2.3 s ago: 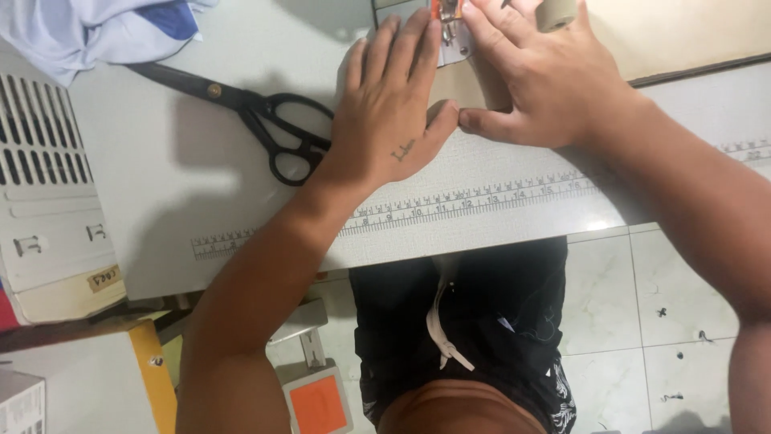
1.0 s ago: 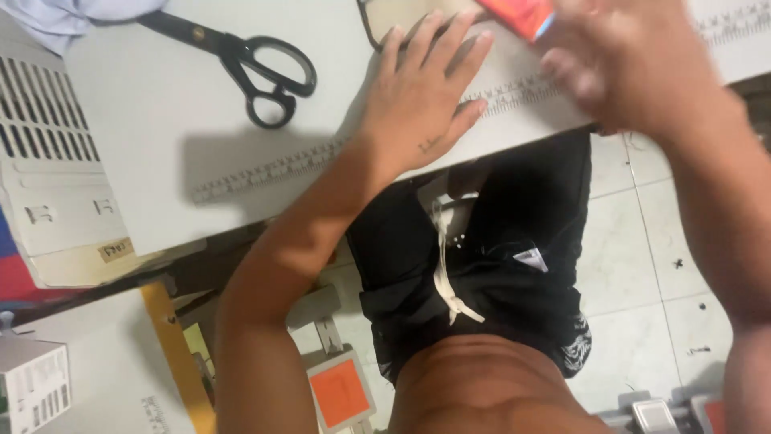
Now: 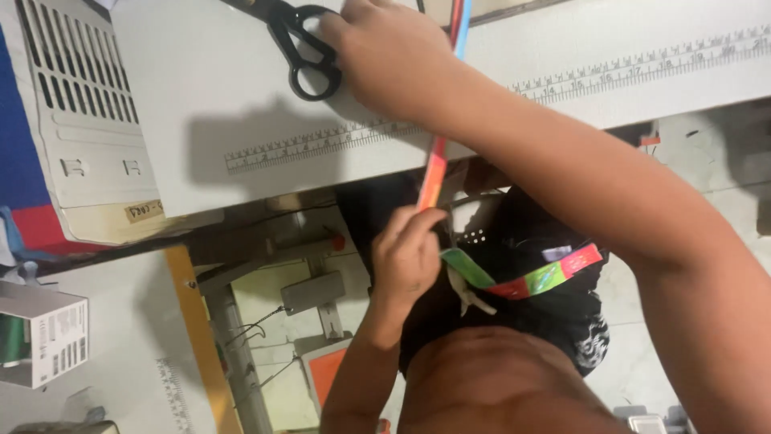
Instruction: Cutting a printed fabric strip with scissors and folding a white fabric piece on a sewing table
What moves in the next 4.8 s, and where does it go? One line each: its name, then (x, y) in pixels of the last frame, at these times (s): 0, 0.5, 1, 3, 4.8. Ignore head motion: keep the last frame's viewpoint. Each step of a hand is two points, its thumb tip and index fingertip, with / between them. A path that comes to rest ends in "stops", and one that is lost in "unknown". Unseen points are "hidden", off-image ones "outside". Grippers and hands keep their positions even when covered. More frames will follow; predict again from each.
black tailor scissors: (293, 36) (289, 72) hidden (586, 52) (586, 52)
colorful printed fabric strip: (431, 193) (211, 212) (233, 162) (384, 175) (412, 65)
left hand: (421, 226)/(438, 212) (180, 245)/(200, 225) (189, 178)/(195, 162) (403, 213)/(374, 169) (55, 27)/(66, 15)
right hand: (358, 59)/(346, 42) (314, 52)/(305, 50) outside/(569, 73) (530, 195)/(508, 158) unknown

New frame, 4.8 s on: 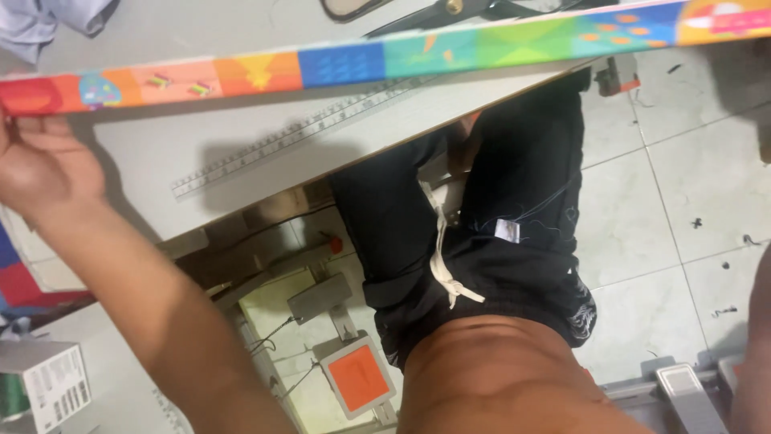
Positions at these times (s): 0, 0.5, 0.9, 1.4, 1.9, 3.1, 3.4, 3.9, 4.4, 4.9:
black tailor scissors: (470, 11) (470, 11) (470, 11) (574, 6) (614, 92) (550, 119) (555, 126) (571, 118) (589, 155) (573, 136)
colorful printed fabric strip: (361, 63) (314, 75) (280, 83) (279, 74) (249, 114) (272, 124) (272, 127) (276, 128) stops

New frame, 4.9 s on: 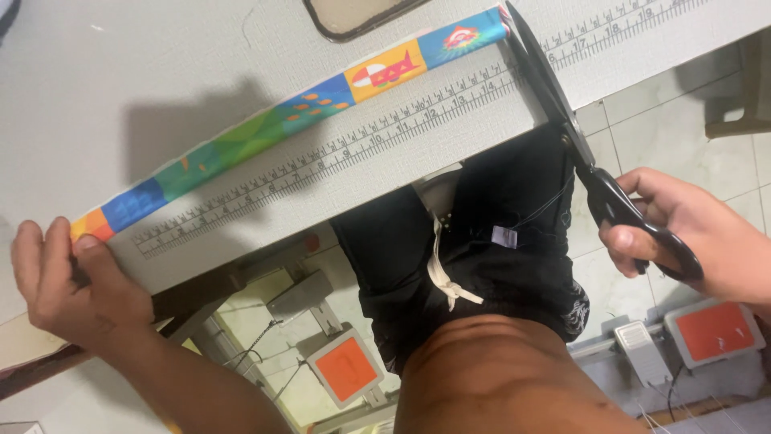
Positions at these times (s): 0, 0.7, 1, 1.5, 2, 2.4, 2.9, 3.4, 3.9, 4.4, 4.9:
black tailor scissors: (588, 169) (633, 149) (659, 167) (692, 182) (633, 176) (617, 168) (637, 153) (652, 135) (659, 134) (641, 133) (533, 137)
colorful printed fabric strip: (241, 140) (240, 143) (239, 144) (242, 146) (241, 141) (240, 142) (237, 144) (215, 198) (286, 162) (271, 179) (282, 190)
left hand: (83, 241)/(75, 229) (83, 242)/(64, 222) (80, 240)/(74, 228) (86, 238)/(86, 237) (81, 239)/(66, 222) (81, 243)/(66, 223) (80, 240)/(55, 224) (111, 210)/(116, 196) (219, 140)/(211, 125) (250, 77)/(276, 29) (269, 100)/(282, 54)
right hand: (608, 235)/(607, 222) (648, 216)/(658, 183) (700, 233)/(681, 198) (742, 261)/(714, 219) (686, 241)/(660, 222) (658, 233)/(644, 210) (655, 219)/(662, 191) (671, 205)/(676, 174) (684, 209)/(681, 169) (693, 231)/(644, 163) (537, 205)/(536, 191)

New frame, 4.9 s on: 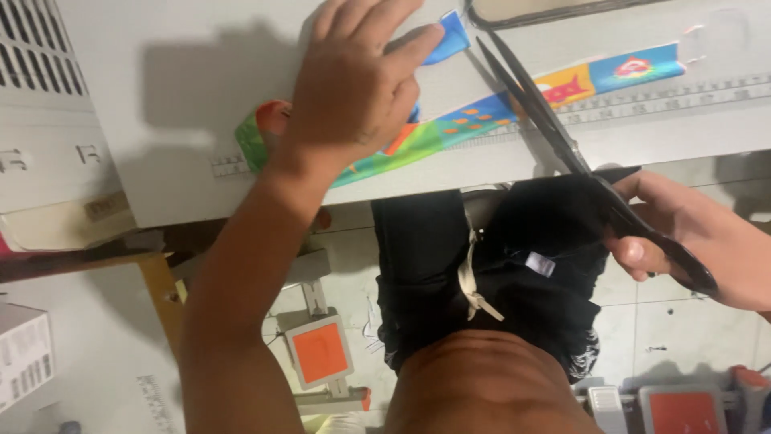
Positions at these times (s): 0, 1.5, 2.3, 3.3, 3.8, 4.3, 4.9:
black tailor scissors: (594, 183) (579, 178) (577, 177) (570, 170) (584, 173) outside outside
colorful printed fabric strip: (379, 162) (380, 164) (380, 163) (384, 161) (392, 170) (497, 170) (715, 222)
left hand: (399, 73)/(433, 32) (392, 77)/(433, 34) (393, 78)/(432, 34) (397, 77)/(435, 34) (394, 78)/(426, 58) (432, 168)/(469, 144) (668, 209)/(712, 211)
right hand: (618, 247)/(610, 234) (598, 243)/(600, 225) (591, 247)/(608, 227) (587, 225)/(584, 223) (589, 237)/(609, 216) (743, 165)/outside (748, 174)/outside

